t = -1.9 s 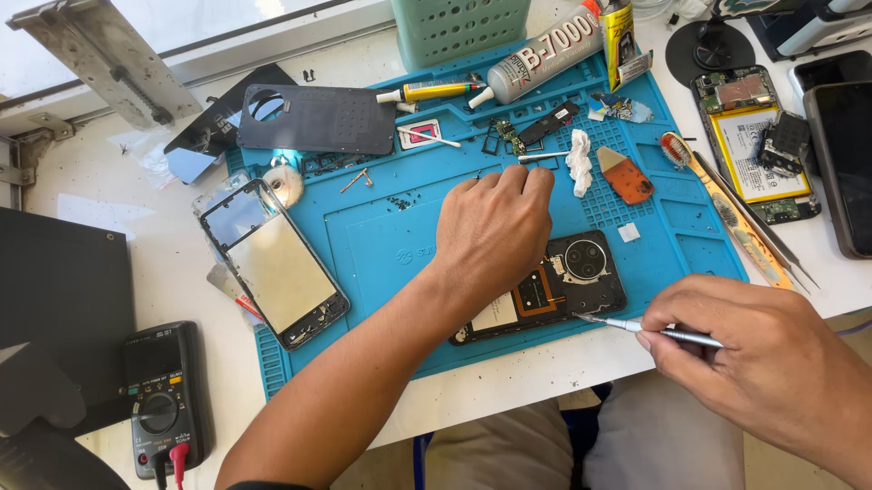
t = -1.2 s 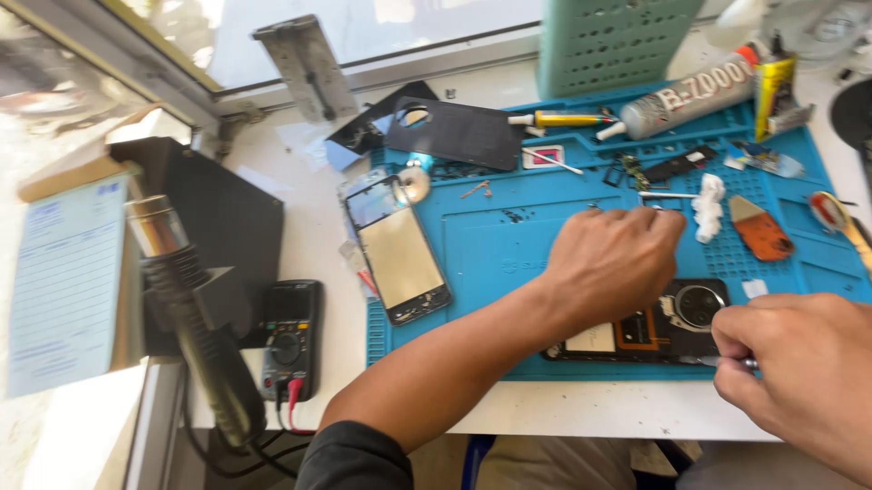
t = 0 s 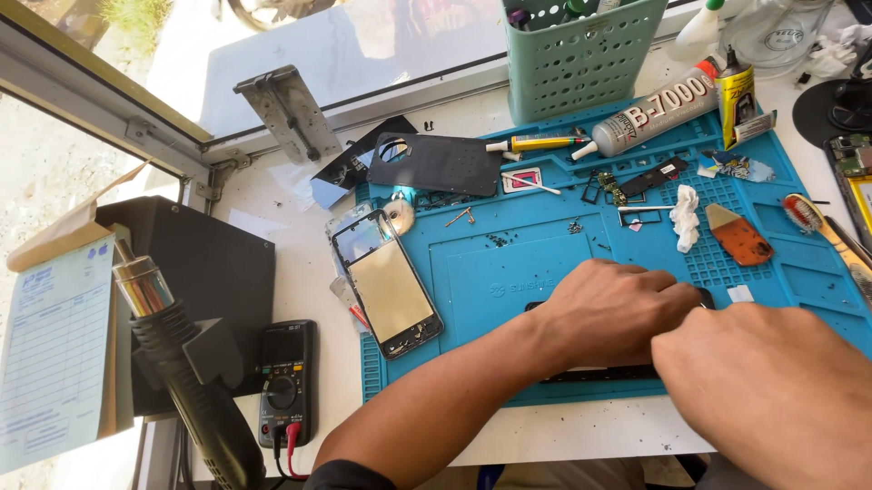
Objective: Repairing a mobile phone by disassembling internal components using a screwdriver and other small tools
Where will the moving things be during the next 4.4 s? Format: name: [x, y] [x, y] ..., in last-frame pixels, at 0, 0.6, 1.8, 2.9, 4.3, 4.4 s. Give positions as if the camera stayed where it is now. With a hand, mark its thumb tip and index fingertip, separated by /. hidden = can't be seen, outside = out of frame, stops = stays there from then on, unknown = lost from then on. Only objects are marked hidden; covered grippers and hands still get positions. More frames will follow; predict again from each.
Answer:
left hand: [678, 332]/[688, 307] [651, 368]/[641, 356] [645, 363]/[638, 349] [666, 365]/[659, 361] [671, 371]/[649, 359] [669, 365]/[648, 364]
right hand: [718, 363]/[705, 396] [755, 378]/[734, 395] [699, 370]/[688, 383] [752, 361]/[760, 395] outside outside

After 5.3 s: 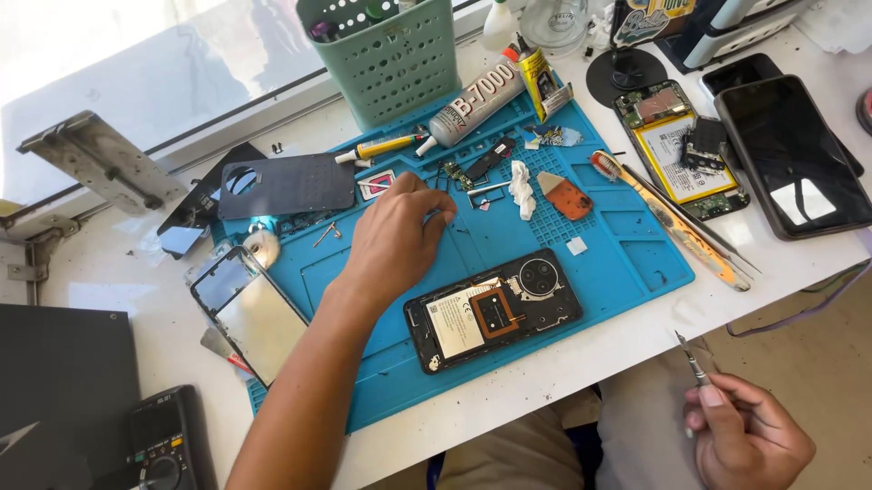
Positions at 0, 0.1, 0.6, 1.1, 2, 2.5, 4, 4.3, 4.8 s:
silver precision screwdriver with red cap: [700, 377] [699, 379] [698, 379] [697, 377] [690, 383] [660, 346] [547, 288] stops
left hand: [450, 213]/[453, 210] [448, 208]/[455, 208] [467, 222]/[471, 215] [469, 236]/[459, 227] [524, 271]/[517, 245] [523, 351]/[529, 249] [508, 299]/[514, 248] [496, 278]/[510, 246] [508, 297]/[516, 289]
right hand: [709, 383]/[714, 371] [705, 384]/[709, 370] [703, 384]/[709, 372] [704, 384]/[708, 372] [694, 399]/[701, 379] [666, 362]/[662, 356] [527, 269]/[561, 285] [544, 286]/[541, 289] [542, 295]/[543, 297]

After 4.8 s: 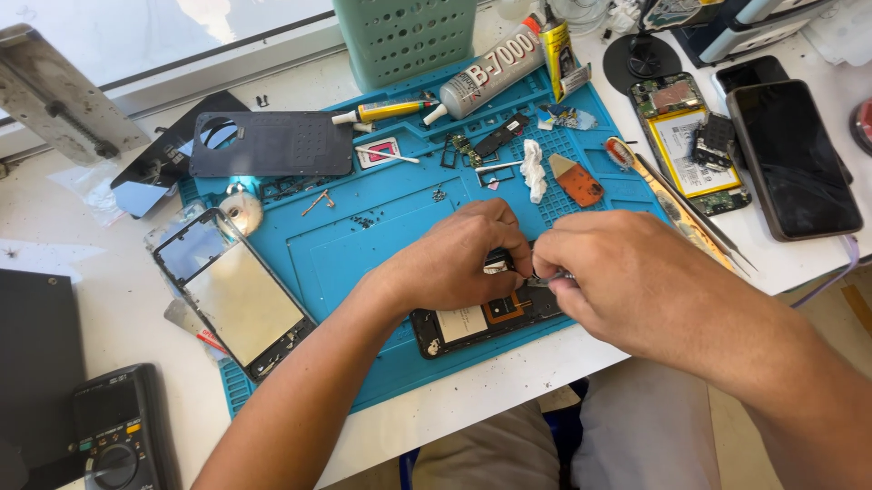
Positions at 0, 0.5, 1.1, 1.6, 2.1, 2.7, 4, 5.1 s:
silver precision screwdriver with red cap: [565, 278] hidden hidden hidden [592, 283] [608, 280] hidden hidden
left hand: [517, 283]/[526, 275] [519, 283]/[523, 273] [527, 287]/[522, 277] [516, 291]/[536, 288] [512, 301]/[536, 283] [523, 296]/[536, 280] [469, 199]/[468, 192] [455, 187]/[469, 189]
right hand: [558, 283]/[559, 285] [548, 277]/[570, 290] [580, 285]/[570, 291] [551, 286]/[557, 267] [546, 289]/[574, 287] [586, 284]/[584, 273] [541, 213]/[524, 208] [517, 228]/[519, 230]

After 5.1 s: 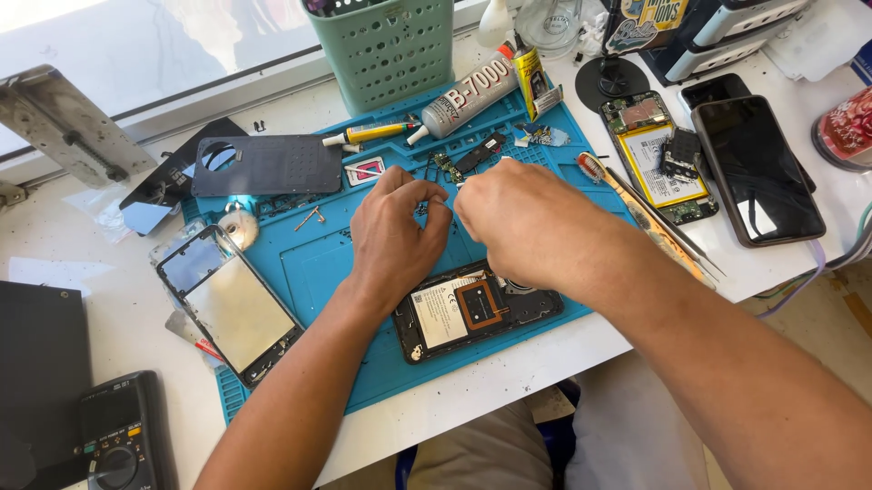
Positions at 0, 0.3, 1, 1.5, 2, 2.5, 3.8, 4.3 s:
left hand: [431, 200]/[445, 203] [438, 204]/[452, 207] [444, 202]/[452, 209] [443, 209]/[455, 215] [477, 262]/[490, 252] [483, 269]/[489, 256] [479, 267]/[497, 258] [473, 254]/[494, 260]
right hand: [488, 237]/[490, 239] [493, 228]/[500, 229] [489, 223]/[482, 234] [506, 227]/[503, 241] [504, 237]/[481, 228] [506, 240]/[491, 238] [512, 251]/[540, 264] [518, 258]/[523, 266]

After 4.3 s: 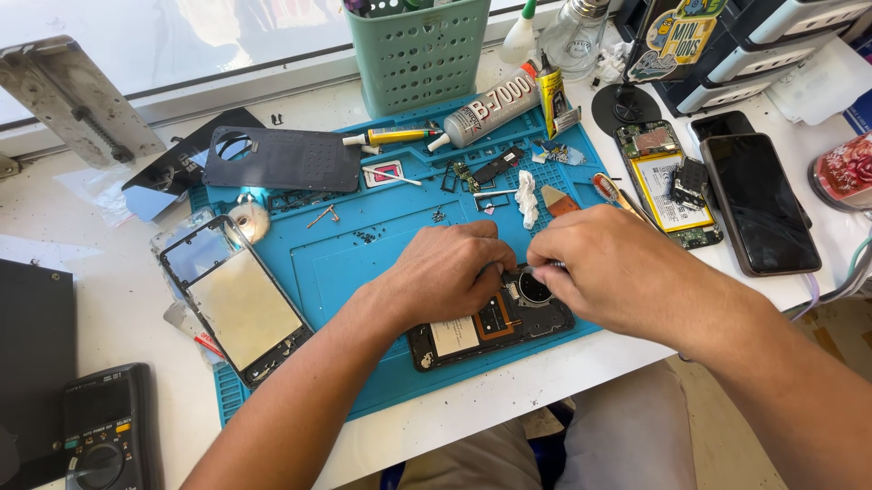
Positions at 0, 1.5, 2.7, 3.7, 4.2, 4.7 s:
silver precision screwdriver with red cap: [565, 264] [618, 252] hidden hidden hidden hidden
left hand: [494, 263]/[511, 272] [482, 209]/[481, 203] [457, 224]/[461, 224] [463, 225]/[474, 221] [511, 269]/[510, 262] [517, 273]/[507, 274]
right hand: [541, 270]/[545, 279] [597, 260]/[596, 263] [568, 245]/[581, 246] [576, 250]/[577, 252] [571, 249]/[566, 248] [574, 250]/[574, 254]

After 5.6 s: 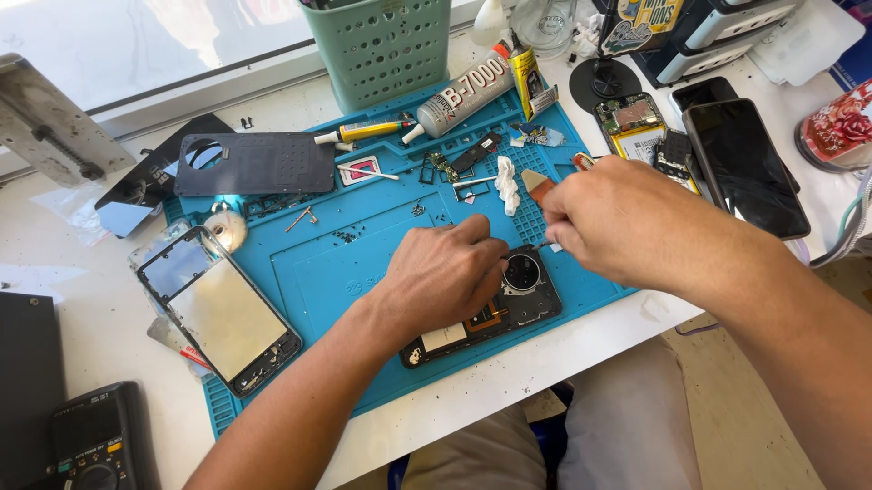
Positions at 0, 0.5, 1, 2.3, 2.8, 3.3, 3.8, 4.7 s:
black smartphone with back cover removed: [477, 306] [477, 306] [477, 306] [477, 306] [482, 306] [506, 294] [513, 304] [540, 248]
silver precision screwdriver with red cap: hidden [580, 230] [581, 233] [640, 234] [609, 214] stops
left hand: [508, 264]/[492, 263] [510, 264]/[503, 256] [517, 263]/[515, 245] [511, 248]/[481, 207] [516, 348]/[482, 259] [551, 316]/[505, 254] [555, 306]/[524, 277] [469, 199]/[553, 286]
right hand: [554, 233]/[575, 240] [560, 235]/[561, 242] [554, 241]/[561, 245] [645, 253]/[628, 235] [618, 242]/[599, 228] [616, 247]/[609, 223] [587, 300]/[596, 241] [630, 277]/[628, 257]

